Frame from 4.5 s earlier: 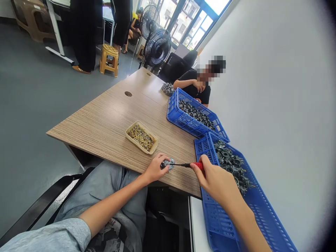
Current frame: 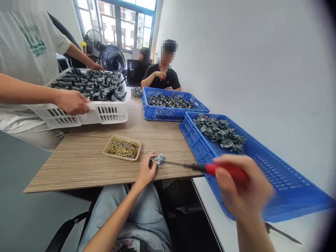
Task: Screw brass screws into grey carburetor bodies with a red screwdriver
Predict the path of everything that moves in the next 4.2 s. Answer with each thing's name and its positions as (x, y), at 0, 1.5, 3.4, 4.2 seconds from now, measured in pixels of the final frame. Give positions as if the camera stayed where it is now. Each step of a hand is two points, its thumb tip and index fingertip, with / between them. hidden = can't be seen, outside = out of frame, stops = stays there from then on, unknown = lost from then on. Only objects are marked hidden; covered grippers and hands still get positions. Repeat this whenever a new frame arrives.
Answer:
red-handled screwdriver: (208, 169) (167, 161) outside (223, 142)
grey carburetor body: (158, 161) (162, 153) hidden outside
left hand: (156, 162)/(157, 156) (150, 157)/(151, 152) (155, 161)/(157, 158) (159, 161)/(159, 157)
right hand: (211, 162)/(211, 159) (169, 160)/(168, 165) (316, 201)/(328, 209) (218, 136)/(219, 137)

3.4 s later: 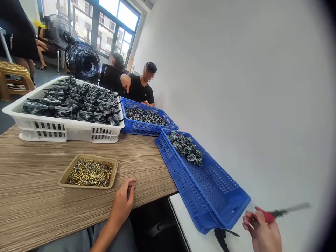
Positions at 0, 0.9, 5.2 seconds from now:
red-handled screwdriver: (272, 216) (194, 160) (288, 248)
right hand: (254, 209)/(259, 213) (191, 156)/(192, 156) (279, 234)/(278, 232)

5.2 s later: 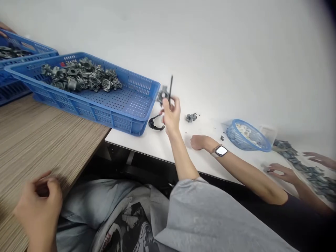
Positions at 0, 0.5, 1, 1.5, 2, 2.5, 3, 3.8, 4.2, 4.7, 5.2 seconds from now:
red-handled screwdriver: (170, 102) (169, 132) (159, 134) (97, 198) (107, 183) (112, 195) (113, 194) stops
grey carburetor body: (163, 96) (163, 132) (146, 134) (84, 202) (86, 246) (89, 232) (55, 188) (35, 186) stops
right hand: (163, 97)/(165, 96) (166, 131)/(168, 131) (150, 138)/(149, 134) (84, 216)/(87, 198) (100, 180)/(99, 188) (101, 185)/(100, 193) (99, 189)/(102, 192) (101, 189)/(105, 189) (101, 191)/(105, 190) (99, 194)/(104, 193) (101, 192)/(105, 192)

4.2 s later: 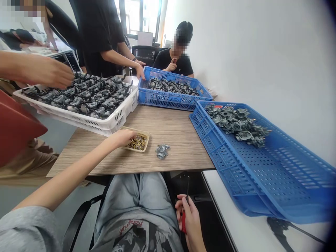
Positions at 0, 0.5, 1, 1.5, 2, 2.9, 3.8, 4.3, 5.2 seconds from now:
red-handled screwdriver: (185, 210) (183, 209) (183, 208) (184, 207) (183, 206) (187, 200) (189, 193) (191, 173) (188, 170)
left hand: (129, 139)/(134, 140) (129, 141)/(131, 142) (129, 142)/(130, 142) (130, 141)/(132, 141) (160, 142)/(160, 142) (168, 144)/(169, 147) (167, 155)/(169, 153) (163, 157)/(166, 151) (162, 158)/(165, 150)
right hand: (182, 196)/(178, 197) (180, 196)/(176, 197) (181, 195)/(177, 197) (180, 195)/(176, 197) (181, 194)/(176, 196) (184, 192)/(178, 193) (187, 195)/(185, 182) (190, 176)/(189, 171) (186, 171)/(183, 166)

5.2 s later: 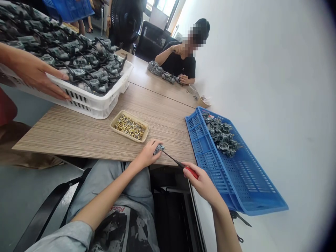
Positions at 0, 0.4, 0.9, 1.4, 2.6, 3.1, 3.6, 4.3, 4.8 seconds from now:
red-handled screwdriver: (185, 167) (187, 164) (187, 160) (186, 159) (184, 153) (187, 155) (187, 152) stops
right hand: (184, 169)/(180, 163) (190, 167)/(188, 163) (191, 163)/(193, 164) (191, 160)/(192, 157) (186, 155)/(190, 155) (193, 161)/(191, 158) (192, 157)/(193, 156) stops

